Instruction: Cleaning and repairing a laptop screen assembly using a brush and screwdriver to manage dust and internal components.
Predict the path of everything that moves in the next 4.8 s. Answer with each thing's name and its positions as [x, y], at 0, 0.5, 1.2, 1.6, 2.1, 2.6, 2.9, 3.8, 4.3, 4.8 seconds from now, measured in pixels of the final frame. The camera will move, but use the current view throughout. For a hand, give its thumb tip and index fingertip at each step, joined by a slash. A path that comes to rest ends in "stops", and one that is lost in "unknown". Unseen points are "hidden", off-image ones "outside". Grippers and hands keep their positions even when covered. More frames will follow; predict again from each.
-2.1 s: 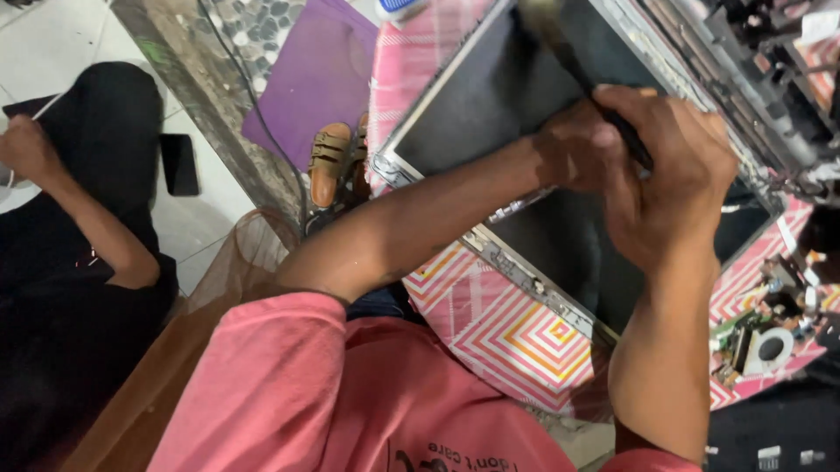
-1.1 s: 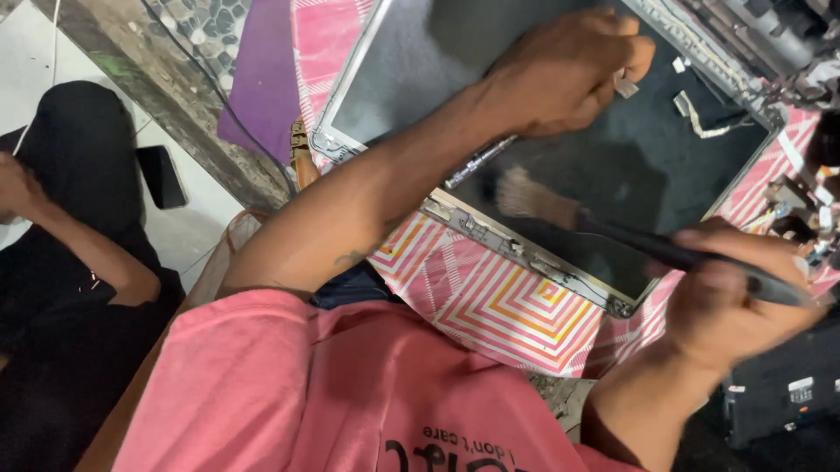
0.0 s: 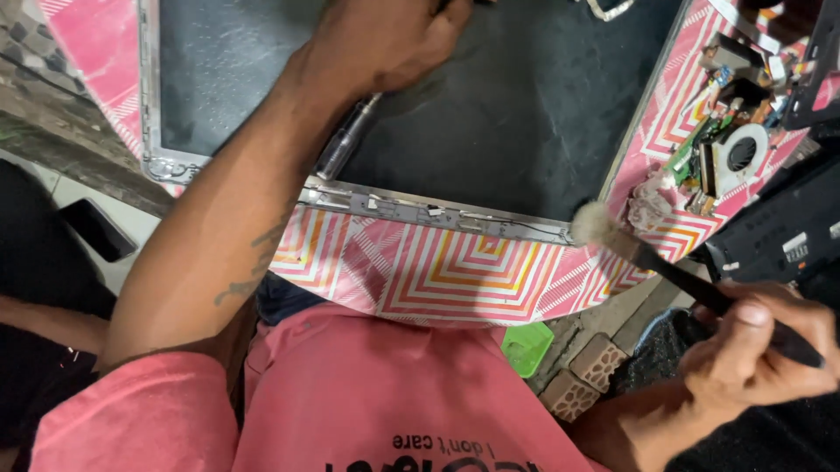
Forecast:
black-handled paintbrush: [690, 285] [672, 298] [734, 280] [774, 129] [730, 208] [746, 157] [711, 289] [725, 203] [636, 162] [613, 145]
small webcam circuit board: hidden [438, 13] outside outside outside outside outside outside outside [437, 132]
left hand: [456, 4]/[449, 3] [455, 15]/[439, 22] outside outside outside outside outside outside outside [426, 83]/[452, 64]
right hand: [763, 302]/[736, 293] [728, 337]/[737, 312] [824, 302]/[791, 301] [783, 178]/[778, 156] [739, 241]/[713, 217] [756, 198]/[742, 175] [742, 285]/[696, 286] [699, 274]/[704, 248] [587, 240]/[616, 213] [520, 450]/[525, 466]

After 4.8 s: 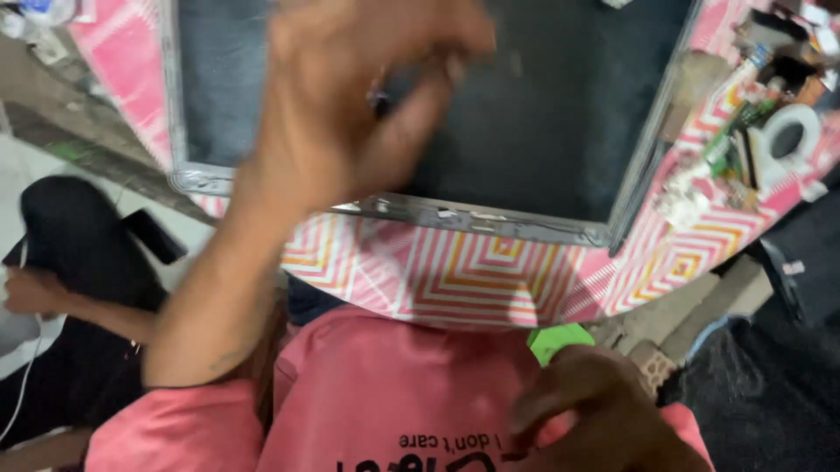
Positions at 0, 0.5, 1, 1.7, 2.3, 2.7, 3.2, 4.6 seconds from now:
small webcam circuit board: [466, 153] [445, 264] [437, 244] [440, 242] [439, 239] [438, 246] [440, 246] [447, 270]
left hand: [449, 114]/[472, 98] [436, 274]/[440, 270] [406, 264]/[419, 248] [389, 272]/[419, 235] [396, 259]/[418, 240] [400, 255]/[414, 242] [407, 251]/[417, 238] [449, 288]/[452, 285]
right hand: outside [462, 287]/[456, 273] [465, 260]/[464, 257] [462, 247]/[472, 233] [466, 246]/[473, 236] [469, 247]/[472, 246] [480, 242]/[480, 250] [461, 289]/[465, 273]

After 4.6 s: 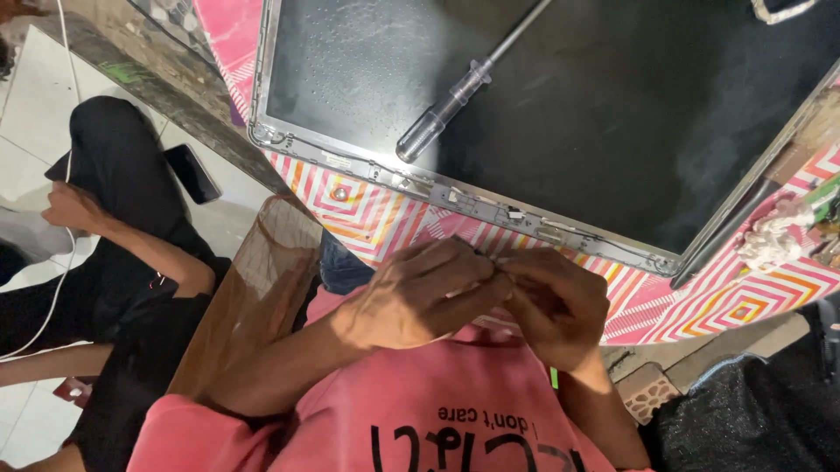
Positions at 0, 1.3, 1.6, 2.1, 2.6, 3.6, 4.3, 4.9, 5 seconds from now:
small webcam circuit board: [495, 262] [482, 220] stops
left hand: [504, 283]/[507, 280] [473, 228]/[471, 218] [467, 237]/[472, 225] [458, 233]/[466, 224] [455, 231]/[463, 221] [455, 236]/[463, 224] [454, 231]/[458, 225] stops
right hand: [501, 283]/[507, 267] [514, 235]/[528, 222] [519, 228]/[522, 218] [511, 233]/[517, 215] [512, 244]/[525, 219] [519, 238]/[522, 218] [519, 232]/[521, 223] [520, 230]/[521, 220] [517, 225]/[520, 219]

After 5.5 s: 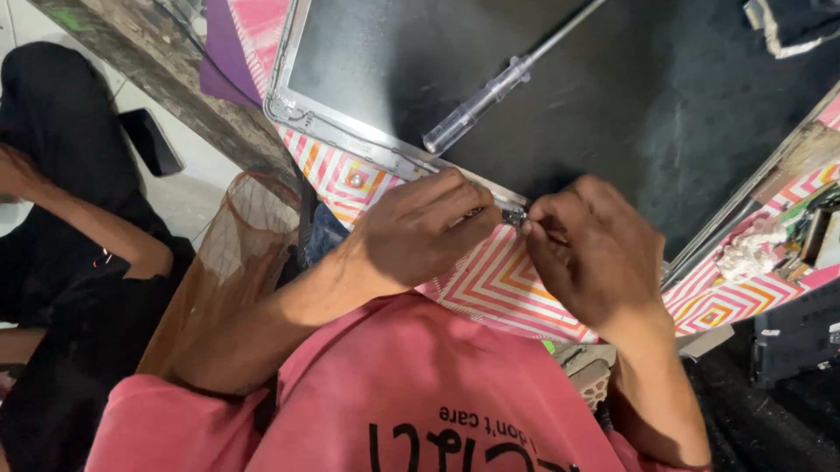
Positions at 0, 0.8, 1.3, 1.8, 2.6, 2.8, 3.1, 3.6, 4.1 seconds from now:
small webcam circuit board: [505, 215] [510, 216] [515, 216] [523, 215] [531, 221] stops
left hand: [485, 220]/[491, 217] [483, 222]/[497, 216] [480, 227]/[501, 214] [499, 218]/[508, 214] [523, 221]/[521, 211] [527, 227]/[522, 211] [526, 219]/[515, 212] [521, 219]/[516, 212] [528, 218]/[512, 213]

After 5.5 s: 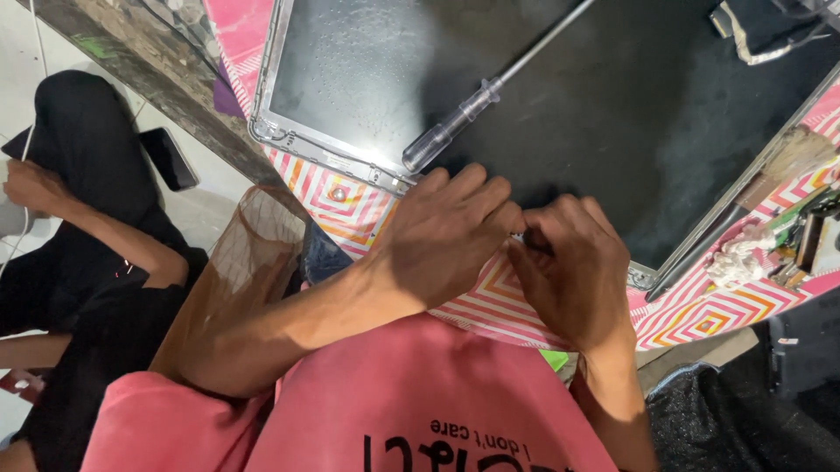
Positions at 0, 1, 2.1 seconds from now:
clear-handled screwdriver: [496, 85] [490, 68] [475, 38]
left hand: [508, 220]/[498, 220] [449, 208]/[447, 206] [436, 223]/[452, 218]

